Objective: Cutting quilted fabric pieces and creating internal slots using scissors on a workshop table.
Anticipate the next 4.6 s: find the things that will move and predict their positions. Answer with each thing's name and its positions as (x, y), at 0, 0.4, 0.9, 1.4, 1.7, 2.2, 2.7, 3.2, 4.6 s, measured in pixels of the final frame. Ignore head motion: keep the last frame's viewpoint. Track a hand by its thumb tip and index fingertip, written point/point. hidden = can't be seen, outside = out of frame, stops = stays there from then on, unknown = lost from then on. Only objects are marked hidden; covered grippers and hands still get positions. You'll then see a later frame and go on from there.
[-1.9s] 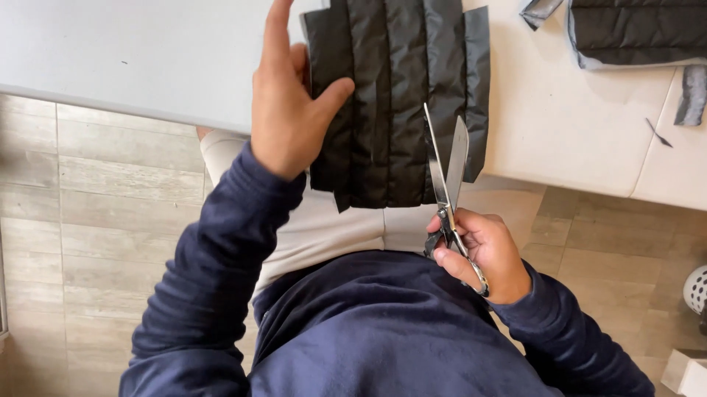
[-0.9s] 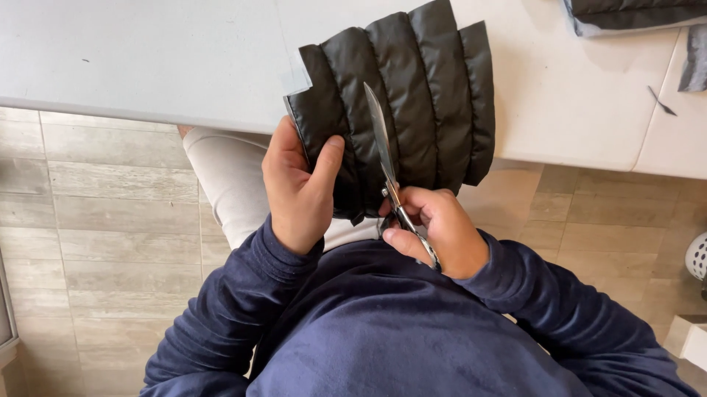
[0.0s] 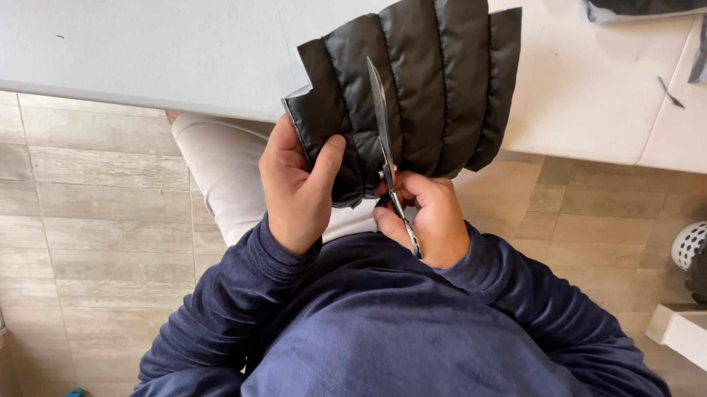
dark quilted fabric panel with notched corners: (403, 101) (401, 99) (396, 98) (398, 100) (399, 98) (402, 97) (389, 107) (386, 111) (383, 121)
left hand: (334, 135)/(326, 127) (350, 120)/(310, 97) (344, 122)/(302, 97) (347, 124)/(305, 101) (347, 123)/(304, 99) (350, 126)/(304, 98) (343, 138)/(289, 83) (343, 140)/(291, 73) (345, 149)/(297, 77)
right hand: (376, 211)/(380, 198) (378, 216)/(378, 202) (375, 215)/(377, 204) (373, 215)/(374, 203) (373, 210)/(373, 200) (382, 212)/(382, 198) (407, 210)/(406, 197) (408, 211)/(405, 200) (402, 214)/(398, 201)

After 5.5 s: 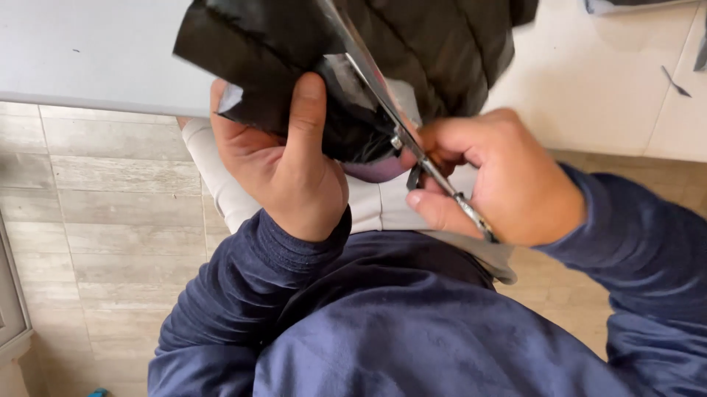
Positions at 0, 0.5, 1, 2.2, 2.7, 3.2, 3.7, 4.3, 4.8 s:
dark quilted fabric panel with notched corners: (370, 61) (370, 66) (381, 73) (377, 78) (356, 80) outside (402, 12) (416, 55) (409, 75)
large metal tailor's scissors: (407, 137) (388, 155) (379, 163) (378, 164) (402, 201) (468, 266) (462, 263) (499, 149) (465, 87)
left hand: (311, 85)/(263, 68) (300, 99)/(262, 79) (311, 108)/(277, 96) (314, 115)/(277, 102) (285, 102)/(246, 88) outside (236, 38)/(307, 14) (385, 123)/(381, 96) (375, 37)/outside
right hand: (413, 197)/(406, 172) (399, 204)/(392, 188) (382, 208)/(381, 195) (381, 204)/(382, 194) (416, 241)/(411, 232) (487, 297)/(469, 280) (487, 293)/(466, 274) (508, 207)/(512, 139) (509, 119)/(487, 81)

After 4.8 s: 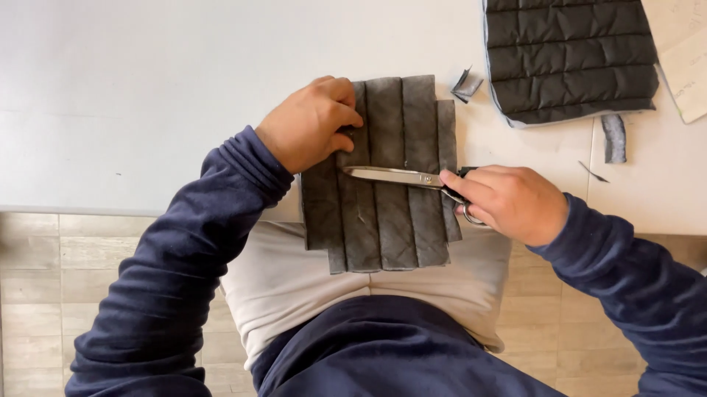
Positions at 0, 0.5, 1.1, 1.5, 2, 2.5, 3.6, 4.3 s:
dark quilted fabric panel with notched corners: (381, 174) (382, 185) (381, 210) (382, 214) (385, 213) (387, 204) (383, 198) (381, 198)
large metal tailor's scissors: (429, 180) (430, 186) (431, 191) (429, 193) (430, 193) (453, 187) (438, 165) (436, 167)
left hand: (352, 148)/(360, 123) (336, 111)/(345, 117) (349, 143)/(355, 153) (353, 136)/(356, 146) (367, 137)/(354, 146) (362, 133)/(353, 142) (363, 131)/(356, 135) (360, 128)/(357, 131)
right hand: (468, 202)/(444, 176) (476, 206)/(446, 179) (472, 217)/(448, 186) (463, 215)/(441, 185) (470, 216)/(442, 185) (472, 224)/(464, 178) (457, 198)/(452, 158) (450, 204)/(452, 163)

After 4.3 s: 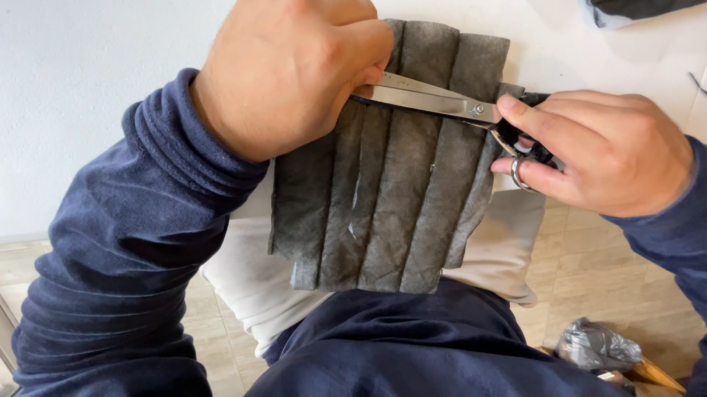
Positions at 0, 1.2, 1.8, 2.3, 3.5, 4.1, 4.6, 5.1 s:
dark quilted fabric panel with notched corners: (392, 158) (386, 136) (246, 141) (312, 181) (336, 208) (336, 205) (336, 201) (331, 201)
large metal tailor's scissors: (477, 110) (593, 125) (592, 121) (475, 210) (462, 204) stops
right hand: (496, 164)/(505, 104) (606, 166)/(618, 133) (591, 169)/(622, 130) (511, 247)/(506, 206) (501, 225)/(490, 197) (512, 211)/(494, 196) (522, 202)/(492, 193) (511, 218)/(495, 196)

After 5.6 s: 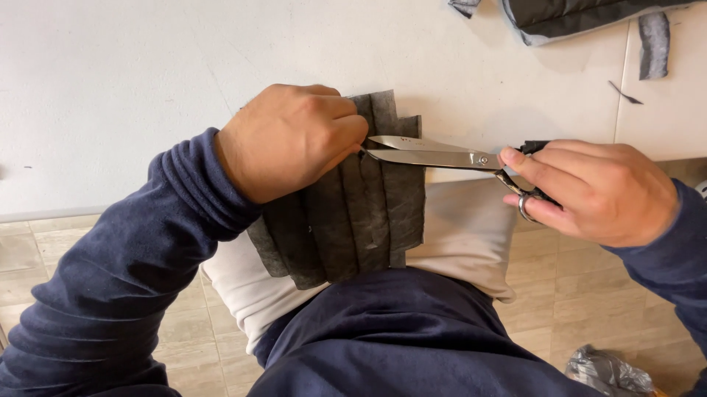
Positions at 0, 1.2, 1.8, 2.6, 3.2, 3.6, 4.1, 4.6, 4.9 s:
dark quilted fabric panel with notched corners: (331, 190) (328, 189) (313, 145) (293, 124) (294, 94) (338, 127) (349, 169) (367, 152) (371, 147)
large metal tailor's scissors: (482, 161) (441, 153) (482, 138) (527, 137) (544, 110) (541, 132) (480, 229) (455, 217) (453, 216)
left hand: (359, 133)/(332, 143) (365, 126)/(335, 134) (322, 56)/(307, 54) (237, 127)/(251, 111) (307, 171)/(303, 156) (321, 141)/(327, 110) (386, 137)/(367, 111) (395, 90)/(367, 105) (393, 86)/(365, 107)
right hand: (509, 194)/(506, 152) (466, 186)/(461, 141) (497, 175)/(502, 134) (533, 170)/(551, 136) (585, 148)/(574, 108) (565, 176)/(559, 135) (491, 292)/(468, 252) (459, 260)/(453, 254) (452, 255)/(453, 253)

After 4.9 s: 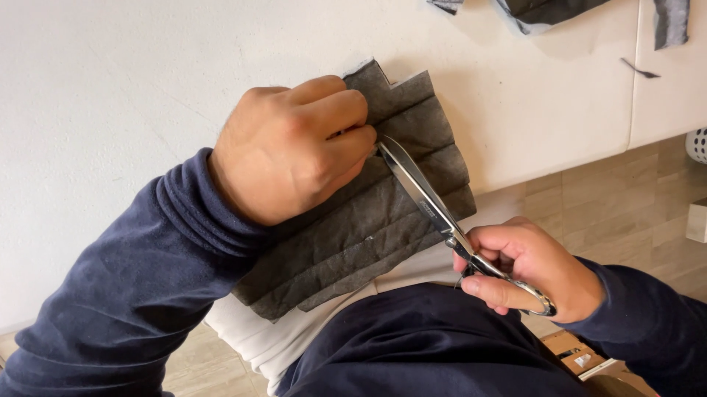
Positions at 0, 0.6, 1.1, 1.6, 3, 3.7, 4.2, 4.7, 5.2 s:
dark quilted fabric panel with notched corners: (351, 193) (353, 191) (295, 196) (286, 184) (276, 186) (275, 184) (276, 184) (279, 184) (308, 184)
large metal tailor's scissors: (456, 237) (461, 247) (513, 238) (522, 186) (526, 158) (529, 146) (522, 141) (579, 168) (497, 241)
left hand: (365, 118)/(337, 147) (368, 125)/(339, 146) (350, 143)/(320, 155) (356, 167)/(359, 161) (350, 170)/(344, 180) (354, 170)/(345, 182) (355, 169)/(347, 182) (356, 164)/(350, 179) (249, 217)/(212, 174)
right hand: (463, 283)/(462, 278) (470, 287)/(473, 290) (508, 277)/(513, 268) (544, 193)/(555, 188) (606, 142)/(616, 123) (554, 136)/(617, 119) (613, 121)/(640, 113) (595, 145)/(679, 134) (503, 284)/(498, 262)

